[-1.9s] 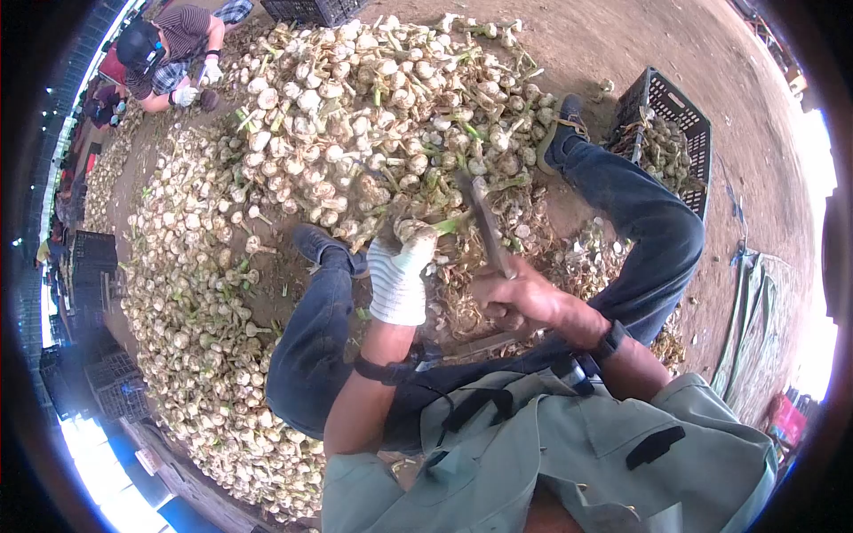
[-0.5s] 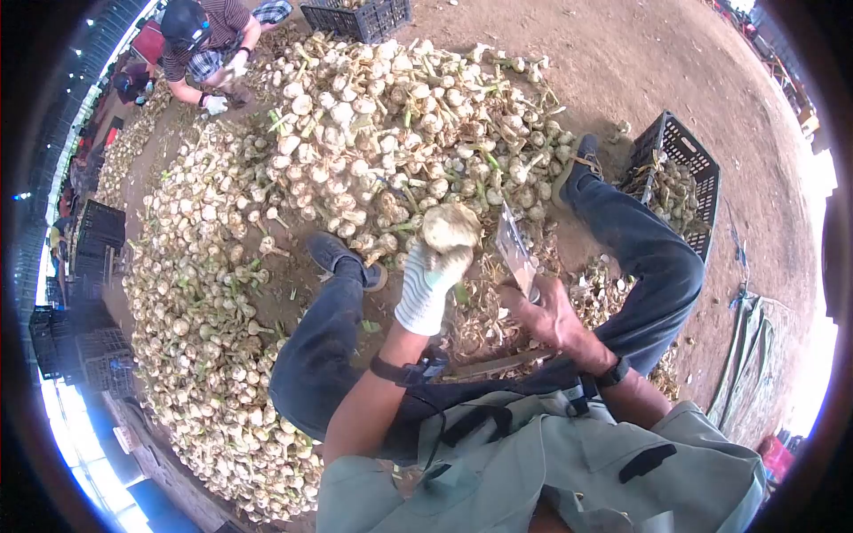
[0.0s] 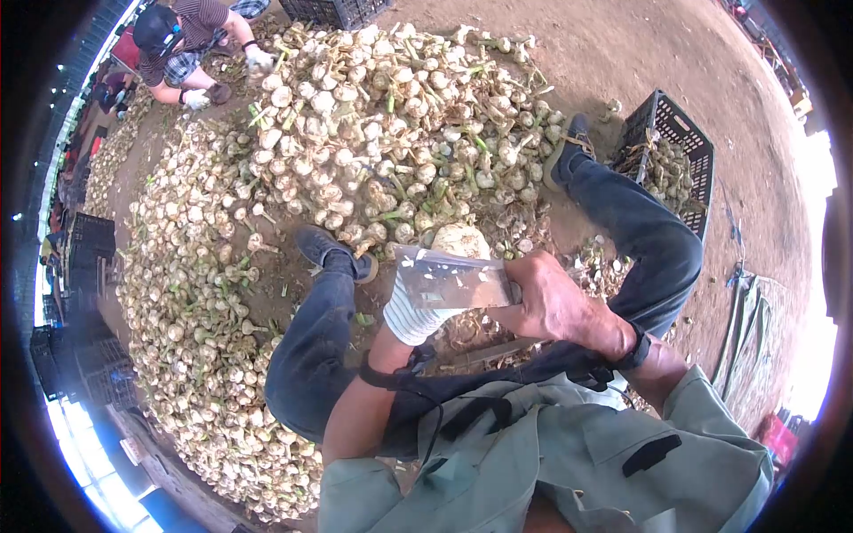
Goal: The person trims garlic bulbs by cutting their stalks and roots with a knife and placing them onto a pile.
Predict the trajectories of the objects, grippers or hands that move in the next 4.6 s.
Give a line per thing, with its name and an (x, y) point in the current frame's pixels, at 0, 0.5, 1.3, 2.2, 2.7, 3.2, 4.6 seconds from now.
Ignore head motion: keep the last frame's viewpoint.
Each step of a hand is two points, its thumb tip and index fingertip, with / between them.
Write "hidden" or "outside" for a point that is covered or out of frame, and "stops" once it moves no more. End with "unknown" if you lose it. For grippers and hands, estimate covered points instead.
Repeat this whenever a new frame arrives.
steel cleaver knife: (456, 281) (454, 280) (495, 214) (449, 219) (438, 220) (494, 208) (462, 273)
garlic bulb with green stalk: (460, 245) (463, 245) (422, 221) (342, 217) hidden hidden hidden
left hand: (469, 291)/(470, 264) (462, 289)/(469, 264) (425, 232)/(435, 201) (311, 213)/(333, 189) (168, 267)/(203, 203) (307, 210)/(321, 188) (471, 278)/(473, 254)
right hand: (493, 303)/(509, 289) (492, 303)/(501, 289) (466, 274)/(460, 278) (499, 311)/(510, 329) (463, 231)/(467, 225) (492, 239)/(504, 235) (496, 293)/(507, 282)

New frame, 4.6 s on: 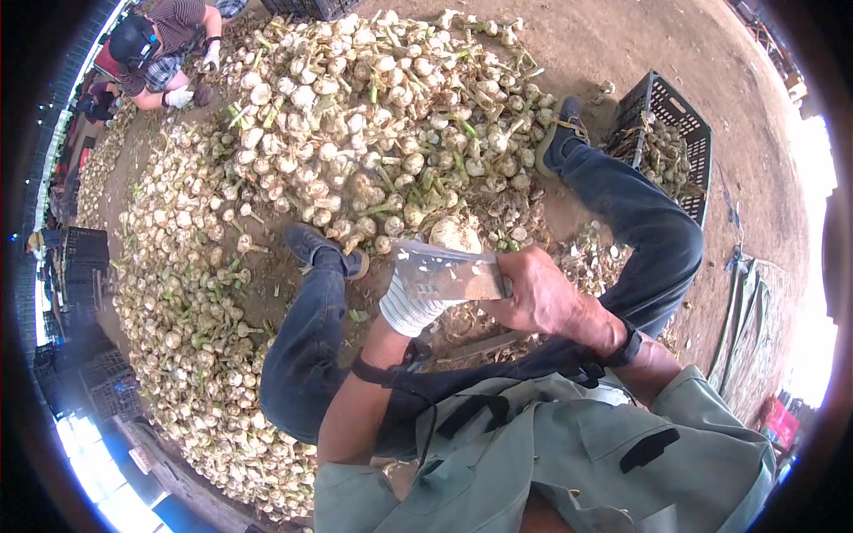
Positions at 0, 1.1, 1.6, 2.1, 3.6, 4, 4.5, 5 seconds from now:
steel cleaver knife: (450, 274) (460, 286) (507, 218) (555, 190) (559, 175) (518, 213) (512, 176) (497, 232)
white garlic bulb: (454, 237) (459, 258) (434, 236) (428, 242) hidden hidden hidden hidden
white garlic bulb: hidden hidden hidden hidden (436, 214) (433, 239) (456, 244) (453, 250)
left hand: (461, 277)/(462, 253) (457, 309)/(467, 277) (450, 254)/(436, 214) (461, 244)/(452, 240) (439, 211)/(449, 204) (467, 259)/(449, 224) (462, 266)/(448, 234) (482, 283)/(459, 235)
right hand: (487, 295)/(498, 282) (500, 307)/(506, 294) (468, 276)/(469, 275) (513, 242)/(519, 252) (489, 224)/(481, 216) (500, 267)/(503, 249) (479, 228)/(478, 253) (507, 277)/(518, 268)

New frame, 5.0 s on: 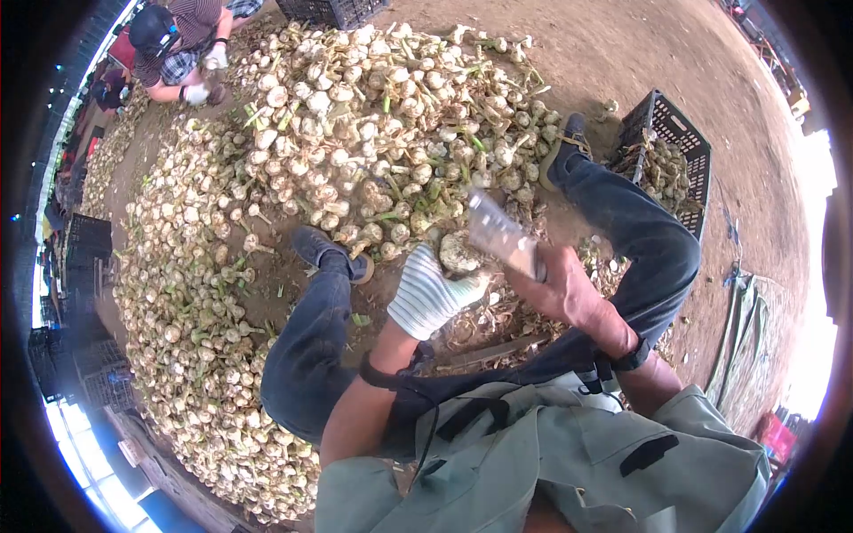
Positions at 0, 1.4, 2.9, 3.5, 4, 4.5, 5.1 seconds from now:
steel cleaver knife: (503, 236) (516, 202) (516, 178) (481, 258) (451, 291) (544, 251) (539, 182)
white garlic bulb: (460, 252) (410, 234) hidden hidden hidden hidden hidden
white garlic bulb: hidden hidden hidden (436, 255) (464, 257) (429, 268) (427, 240)
left hand: (487, 284)/(467, 238) (403, 225)/(415, 213) (350, 180)/(363, 175) (480, 277)/(473, 244) (456, 299)/(459, 276) (434, 266)/(447, 251) (443, 231)/(446, 226)
right hand: (511, 277)/(521, 271) (480, 252)/(478, 258) (495, 206)/(500, 222) (504, 292)/(513, 277) (495, 313)/(503, 296) (538, 294)/(543, 291) (497, 238)/(494, 250)

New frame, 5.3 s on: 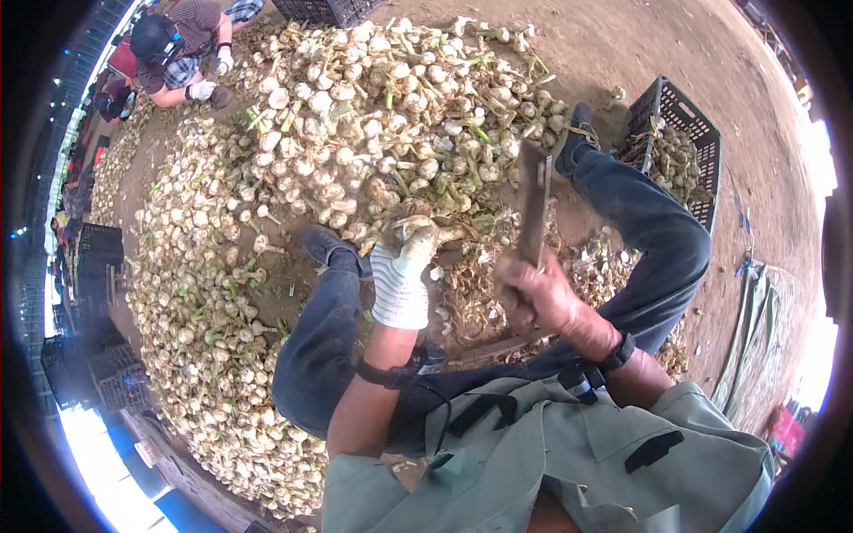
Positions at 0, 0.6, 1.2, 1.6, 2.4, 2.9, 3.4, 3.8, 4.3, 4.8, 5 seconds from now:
steel cleaver knife: (534, 203) (525, 145) (512, 166) (440, 207) (459, 295) (459, 317) (465, 308) (458, 330) (499, 224) (535, 189) (560, 191)
large garlic bulb: hidden hidden hidden hidden (456, 252) (458, 269) (454, 263) (460, 276) (436, 238) (418, 239) (416, 237)
left hand: (423, 223)/(426, 217) (156, 309)/(166, 256) (286, 229)/(284, 192) (468, 255)/(445, 230) (467, 300)/(466, 271) (470, 322)/(475, 283) (471, 315)/(469, 268) (455, 334)/(452, 297) (457, 259)/(452, 222) (422, 228)/(417, 207) (419, 227)/(414, 211)
right hand: (503, 259)/(504, 286) (523, 173)/(537, 177) (510, 196)/(527, 192) (456, 250)/(482, 221) (497, 313)/(507, 294) (509, 308)/(518, 291) (509, 312)/(513, 293) (513, 321)/(519, 299) (486, 276)/(482, 265) (500, 235)/(503, 242) (521, 242)/(525, 279)

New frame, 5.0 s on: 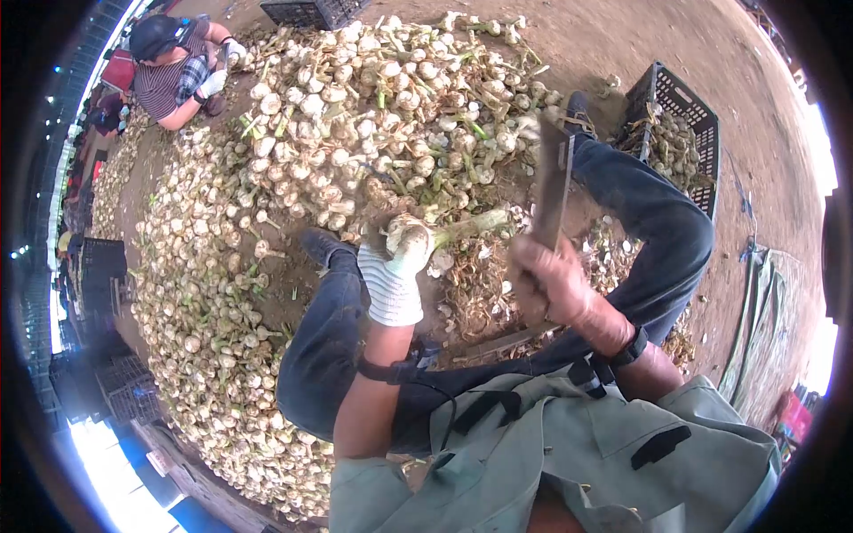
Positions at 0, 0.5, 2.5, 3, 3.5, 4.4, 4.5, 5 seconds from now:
steel cleaver knife: (553, 184) (508, 207) (453, 300) (488, 286) (528, 229) (484, 244) (489, 260) (492, 118)
large garlic bulb: (409, 237) (148, 323) hidden hidden hidden hidden hidden hidden
large garlic bulb: hidden hidden (457, 255) (477, 268) (428, 254) (395, 225) (359, 228) hidden
left hand: (411, 228)/(406, 211) (160, 326)/(162, 284) (459, 310)/(457, 276) (491, 301)/(486, 278) (455, 282)/(430, 218) (395, 214)/(398, 205) (351, 209)/(368, 202) (167, 291)/(189, 230)
right hand: (515, 239)/(522, 276) (501, 245)/(514, 266) (500, 314)/(515, 291) (517, 308)/(524, 296) (537, 275)/(529, 249) (488, 297)/(496, 313) (486, 299)/(497, 322) (500, 137)/(521, 139)

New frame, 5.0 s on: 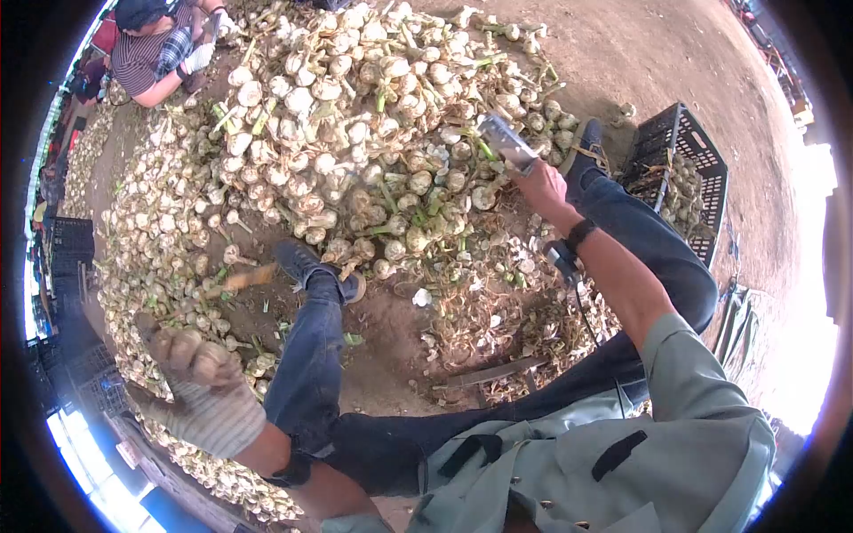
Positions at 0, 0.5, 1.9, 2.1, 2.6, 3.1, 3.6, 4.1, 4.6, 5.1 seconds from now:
steel cleaver knife: (508, 143) (544, 184) (538, 292) (552, 317) (541, 298) (545, 300) (595, 277) (506, 330) (436, 172) (567, 235)
white garlic bulb: hidden (501, 230) (497, 421) (503, 370) (505, 401) (446, 335) (454, 343) (322, 373) hidden hidden
dusty garlic bulb: hidden hidden (512, 244) (512, 244) (512, 244) (512, 244) (512, 244) (512, 244) (429, 208) (493, 262)
left hand: (135, 391)/(144, 309) (461, 312)/(441, 291) (519, 441)/(518, 405) (534, 391)/(524, 357) (538, 423)/(534, 384) (439, 341)/(446, 299) (480, 346)/(479, 335) (286, 381)/(292, 336) (131, 395)/(137, 327) (409, 271)/(419, 267)
right hand: (515, 168)/(535, 170) (528, 224)/(504, 254) (557, 329)/(562, 327) (543, 361)/(544, 360) (548, 336)/(548, 333) (500, 374)/(493, 343) (542, 348)/(544, 349) (510, 343)/(523, 361) (432, 202)/(453, 207) (525, 270)/(517, 253)

